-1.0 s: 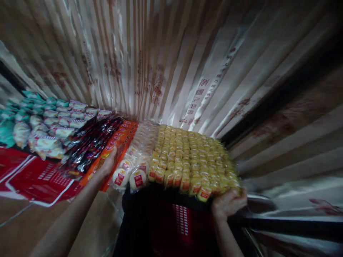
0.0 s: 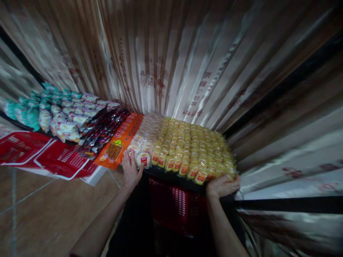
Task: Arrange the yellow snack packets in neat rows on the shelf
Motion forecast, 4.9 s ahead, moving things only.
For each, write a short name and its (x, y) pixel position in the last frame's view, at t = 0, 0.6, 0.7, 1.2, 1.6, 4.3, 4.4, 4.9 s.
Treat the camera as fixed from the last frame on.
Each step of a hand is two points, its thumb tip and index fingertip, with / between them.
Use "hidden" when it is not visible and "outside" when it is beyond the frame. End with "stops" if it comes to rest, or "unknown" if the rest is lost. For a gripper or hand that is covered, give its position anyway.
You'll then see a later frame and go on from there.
left hand: (143, 163)/(133, 151) (144, 158)/(137, 147) (143, 158)/(136, 147) (141, 168)/(135, 155) (131, 143)/(130, 136) unknown

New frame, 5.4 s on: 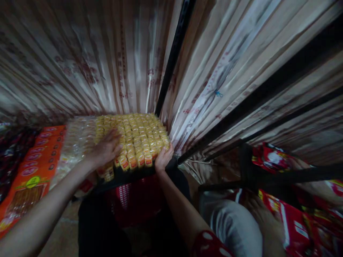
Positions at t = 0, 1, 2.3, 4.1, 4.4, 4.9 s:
left hand: (123, 143)/(123, 136) (150, 164)/(152, 151) (149, 164)/(152, 152) (172, 172)/(169, 157) (165, 173)/(162, 162) (163, 165)/(163, 159)
right hand: (167, 148)/(171, 143) (166, 154)/(174, 148) (164, 151)/(172, 142) unknown

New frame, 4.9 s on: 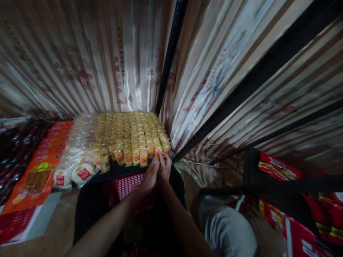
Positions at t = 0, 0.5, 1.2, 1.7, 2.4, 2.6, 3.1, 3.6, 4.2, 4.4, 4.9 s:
left hand: (156, 162)/(158, 157) (154, 152)/(155, 144) (156, 136)/(155, 136) (157, 135)/(157, 134) (156, 139)/(158, 136) (156, 144)/(157, 138) (157, 142)/(157, 138) (152, 133)/(153, 135) (152, 131)/(153, 132) (152, 131)/(154, 132) (151, 128)/(153, 129)

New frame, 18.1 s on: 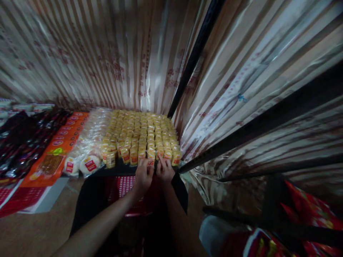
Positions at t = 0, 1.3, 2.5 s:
yellow snack packet with red label: (150, 163) (152, 157) (154, 152)
left hand: (152, 166)/(154, 162) (157, 160)/(151, 151) (158, 148)/(149, 142)
right hand: (161, 162)/(159, 155) (158, 159)/(160, 157) (160, 160)/(158, 162)

